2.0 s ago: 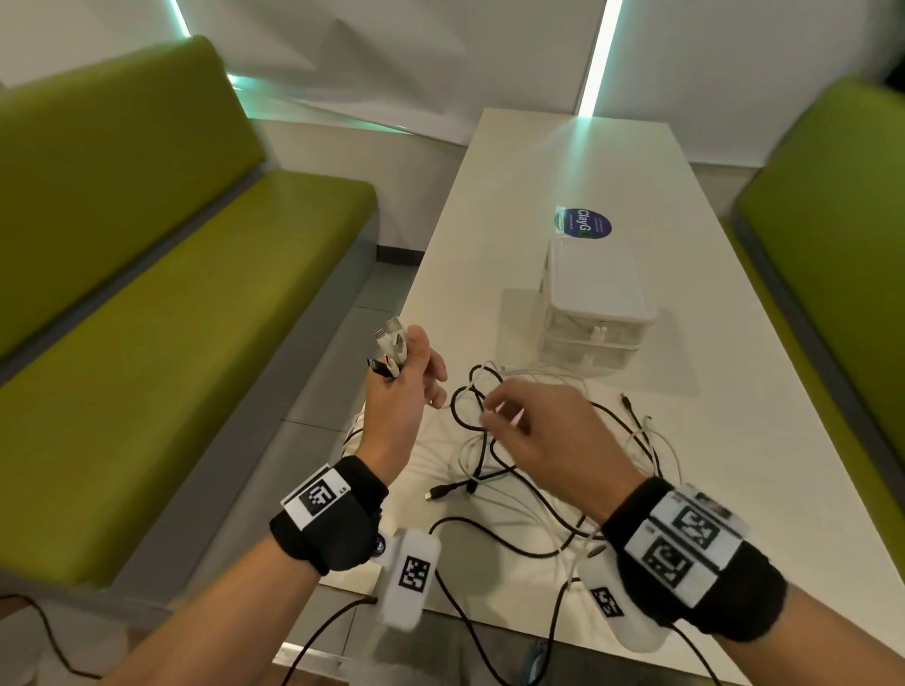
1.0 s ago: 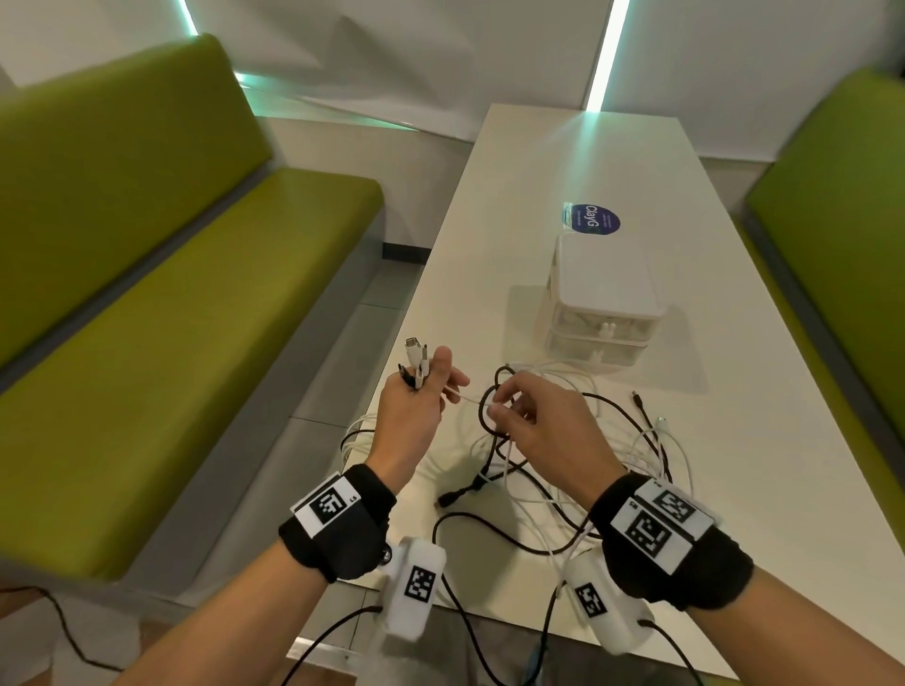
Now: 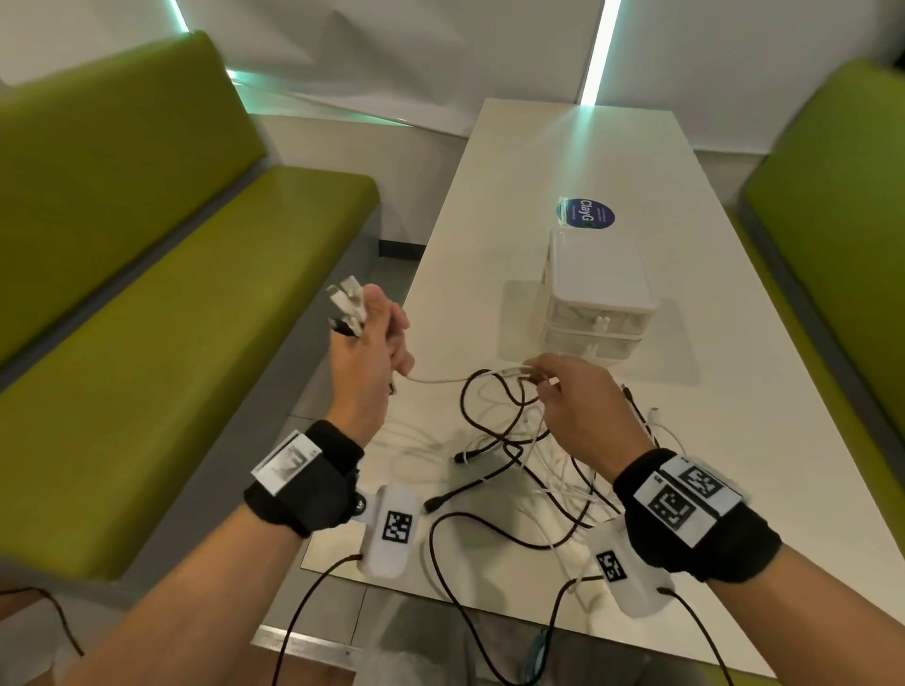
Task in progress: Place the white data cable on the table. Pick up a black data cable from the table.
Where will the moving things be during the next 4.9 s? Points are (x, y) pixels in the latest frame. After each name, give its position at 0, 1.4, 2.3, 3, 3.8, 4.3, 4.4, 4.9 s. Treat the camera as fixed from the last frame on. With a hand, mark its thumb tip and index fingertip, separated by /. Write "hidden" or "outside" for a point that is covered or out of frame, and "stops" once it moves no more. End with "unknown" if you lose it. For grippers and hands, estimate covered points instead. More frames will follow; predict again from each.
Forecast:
bundle of black and white cables: (346, 308) (455, 373) (487, 393) (369, 314) (486, 353) (429, 335) (469, 349) (481, 341)
thin white data cable: (452, 379) (502, 378) (524, 378) (462, 367) (522, 379) (479, 382) (502, 378) (513, 362)
black data cable: (477, 403) (506, 410) (537, 429) (518, 430) (522, 429) (550, 428) (552, 429) (528, 424)
left hand: (373, 284)/(400, 322) (466, 387)/(458, 400) (481, 366)/(517, 328) (380, 315)/(399, 339) (479, 359)/(503, 368) (406, 342)/(413, 363) (456, 353)/(480, 350) (464, 344)/(479, 357)
right hand: (545, 387)/(517, 373) (537, 382)/(527, 383) (525, 378)/(545, 414) (535, 417)/(555, 436) (532, 396)/(557, 420) (571, 370)/(586, 401) (563, 378)/(579, 405) (532, 381)/(543, 403)

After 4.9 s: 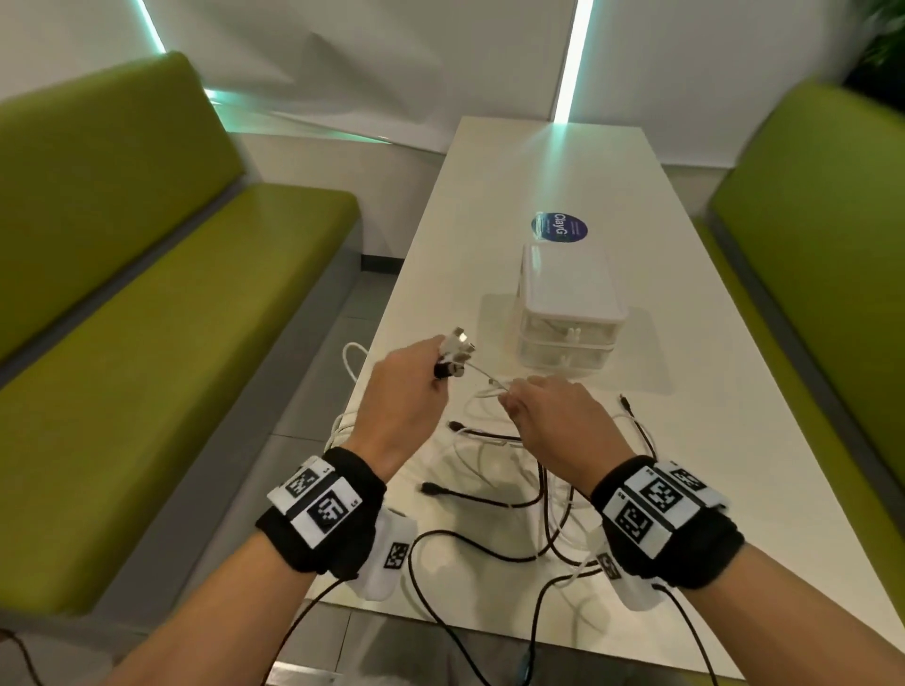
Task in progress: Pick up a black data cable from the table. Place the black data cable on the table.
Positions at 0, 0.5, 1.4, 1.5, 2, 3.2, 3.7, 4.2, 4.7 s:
bundle of black and white cables: (452, 355) (377, 344) (370, 392) (381, 395) (411, 408) (400, 376) (384, 360) (430, 380) (327, 321)
thin white data cable: (485, 375) (427, 353) hidden hidden hidden hidden hidden hidden hidden
black data cable: (502, 436) (503, 438) (472, 433) (475, 431) (489, 432) (468, 392) (431, 392) (473, 386) (417, 375)
left hand: (436, 358)/(451, 371) (374, 351)/(395, 369) (354, 399)/(359, 415) (372, 404)/(382, 418) (427, 402)/(442, 429) (454, 369)/(453, 386) (407, 337)/(454, 360) (452, 375)/(466, 350) (359, 298)/(384, 347)
right hand: (505, 393)/(517, 415) (511, 408)/(532, 436) (497, 442)/(484, 439) (493, 439)/(483, 431) (505, 429)/(504, 436) (441, 382)/(438, 384) (433, 402)/(446, 388) (441, 373)/(460, 404) (445, 393)/(460, 430)

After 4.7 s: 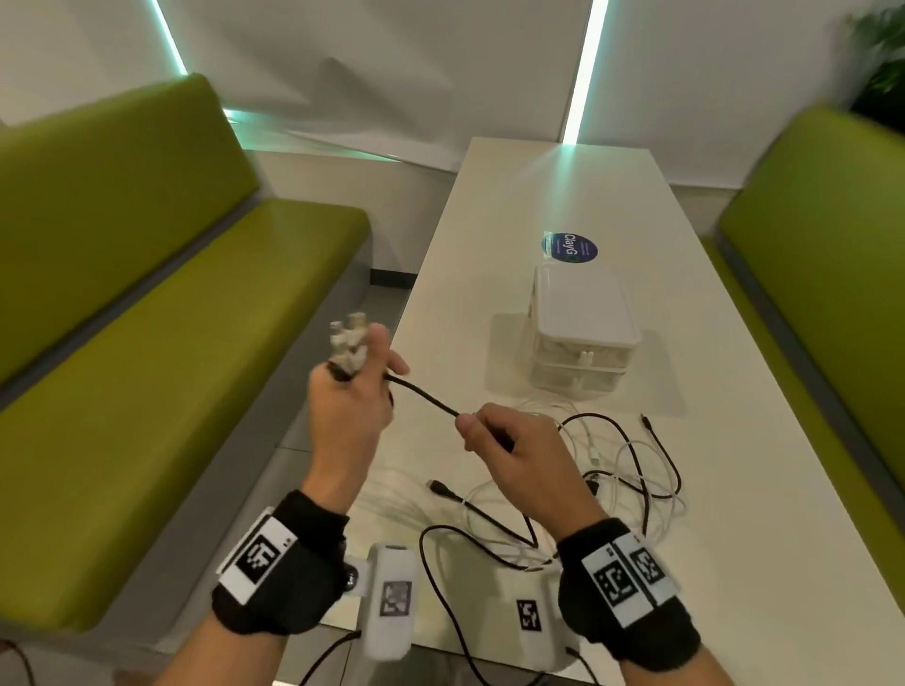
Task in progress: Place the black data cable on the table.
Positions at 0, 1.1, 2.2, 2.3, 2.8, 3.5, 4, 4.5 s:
bundle of black and white cables: (348, 348) (375, 359) (434, 421) (405, 400) (404, 393) (476, 504) (476, 486) (394, 423)
black data cable: (434, 402) (457, 382) (476, 450) (468, 436) (485, 362) (501, 513) (505, 489) (469, 431)
left hand: (379, 325)/(403, 375) (377, 362)/(386, 362) (404, 421)/(416, 427) (381, 400)/(386, 414) (380, 399)/(384, 411) (469, 505)/(457, 502) (463, 493)/(452, 503) (388, 434)/(404, 451)
right hand: (461, 419)/(475, 456) (496, 409)/(507, 446) (500, 459)/(515, 481) (510, 451)/(522, 468) (543, 339)/(556, 350) (495, 581)/(493, 522) (531, 481)/(531, 473) (530, 438)/(556, 455)

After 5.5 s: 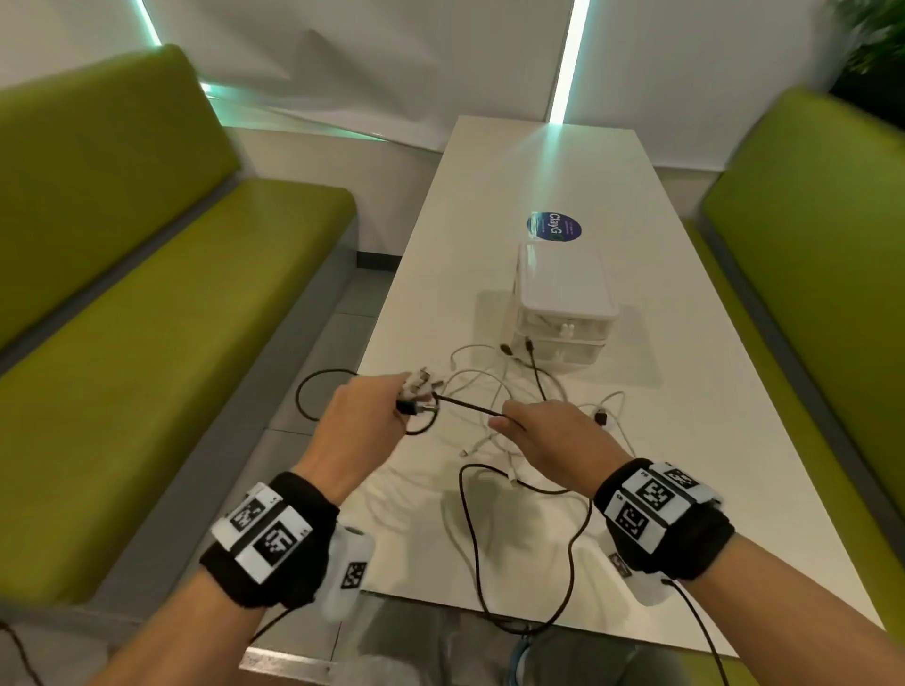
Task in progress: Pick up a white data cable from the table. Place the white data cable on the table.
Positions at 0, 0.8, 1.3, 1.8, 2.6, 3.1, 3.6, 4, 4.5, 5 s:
bundle of black and white cables: (416, 393) (223, 335) (174, 324) (99, 311) (198, 314) (459, 422) (501, 465) (509, 471) (455, 393) (481, 422)
black data cable: (468, 406) (385, 371) (326, 356) (221, 355) hidden hidden hidden hidden hidden hidden
black data cable: (475, 559) (475, 559) (475, 559) (475, 559) (475, 559) (475, 559) (610, 538) (600, 538) (512, 477) (520, 489)
left hand: (400, 396)/(412, 396) (216, 351)/(215, 361) (173, 338)/(178, 347) (99, 327)/(99, 323) (208, 319)/(231, 325) (457, 427)/(436, 448) (498, 466)/(502, 472) (494, 480)/(507, 476) (487, 382)/(502, 411) (498, 432)/(510, 453)
right hand: (493, 420)/(517, 436) (514, 406)/(539, 421) (517, 415)/(529, 423) (510, 417)/(520, 428) (499, 426)/(503, 432) (535, 414)/(516, 411) (603, 466)/(602, 475) (576, 484)/(585, 496) (518, 490)/(497, 476) (557, 374)/(551, 383)

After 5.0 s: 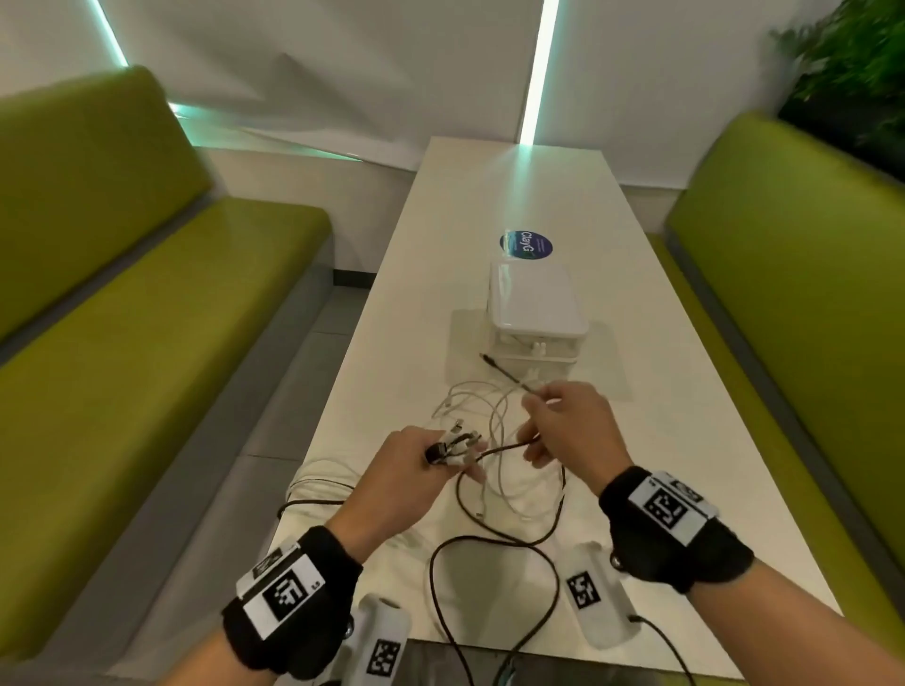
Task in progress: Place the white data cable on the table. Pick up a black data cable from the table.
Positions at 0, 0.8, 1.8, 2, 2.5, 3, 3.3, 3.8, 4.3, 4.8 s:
bundle of black and white cables: (452, 447) (419, 370) (464, 412) (429, 407) (382, 378) (261, 336) (123, 331) (355, 397) (339, 412) (210, 353)
black data cable: (488, 521) (468, 456) (522, 422) (486, 422) (450, 427) (404, 370) (324, 371) (404, 471) (350, 471) (260, 394)
left hand: (470, 456)/(482, 478) (450, 355)/(457, 404) (500, 410)/(482, 433) (438, 416)/(449, 440) (388, 365)/(406, 350) (279, 336)/(296, 340) (142, 334)/(150, 352) (388, 395)/(397, 420) (378, 418)/(375, 440) (220, 356)/(210, 387)
right hand: (528, 394)/(523, 403) (441, 461)/(467, 489) (479, 415)/(493, 444) (496, 426)/(520, 459) (489, 416)/(501, 453) (495, 405)/(506, 446) (456, 394)/(459, 424) (392, 356)/(399, 401) (340, 355)/(344, 395) (363, 419)/(356, 417)

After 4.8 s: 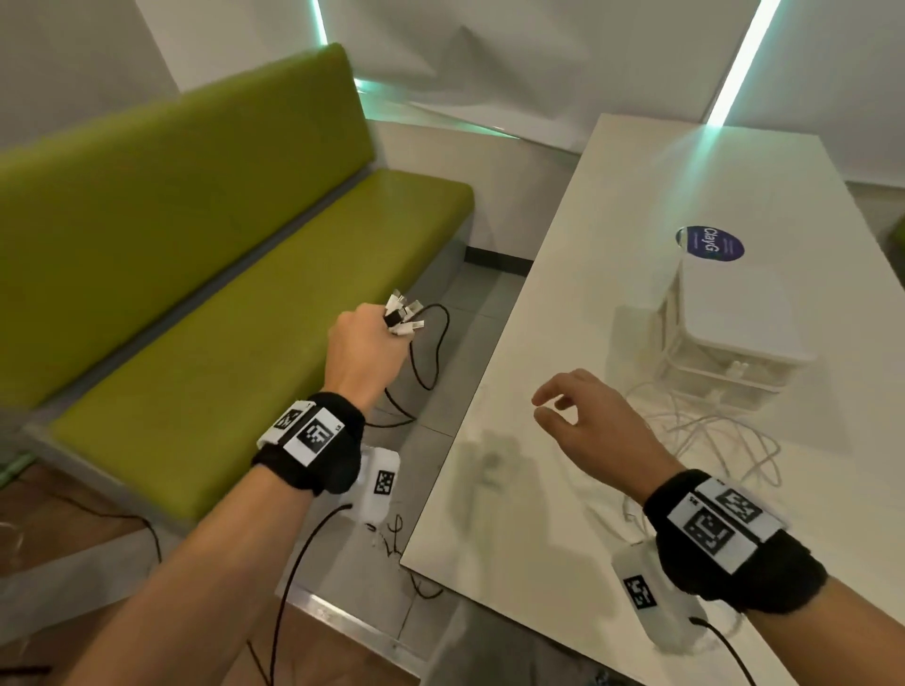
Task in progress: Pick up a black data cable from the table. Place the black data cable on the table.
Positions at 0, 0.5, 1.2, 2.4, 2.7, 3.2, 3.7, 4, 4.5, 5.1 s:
bundle of black and white cables: (402, 315) (395, 316) (618, 489) (473, 360) (485, 374) (548, 421) (394, 278) (444, 316) (655, 412) (469, 286)
black data cable: (431, 361) (417, 421) hidden hidden hidden hidden hidden hidden hidden hidden
white data cable: (636, 509) (636, 509) (712, 557) (599, 517) (602, 424) (657, 465) (662, 400) (724, 351) (815, 466) (662, 380)
left hand: (410, 320)/(397, 346) (394, 327)/(412, 348) (609, 498)/(649, 516) (508, 342)/(525, 392) (539, 391)/(534, 382) (524, 426)/(563, 440) (403, 300)/(416, 295) (469, 320)/(480, 320) (692, 439)/(699, 405) (479, 296)/(483, 293)
right hand: (536, 407)/(531, 404) (635, 415)/(628, 420) (693, 625)/(679, 620) (576, 501)/(597, 534) (577, 453)/(597, 485) (635, 472)/(651, 501) (777, 450)/(789, 489) (797, 423)/(789, 460) (725, 449)/(703, 472) (714, 455)/(727, 501)

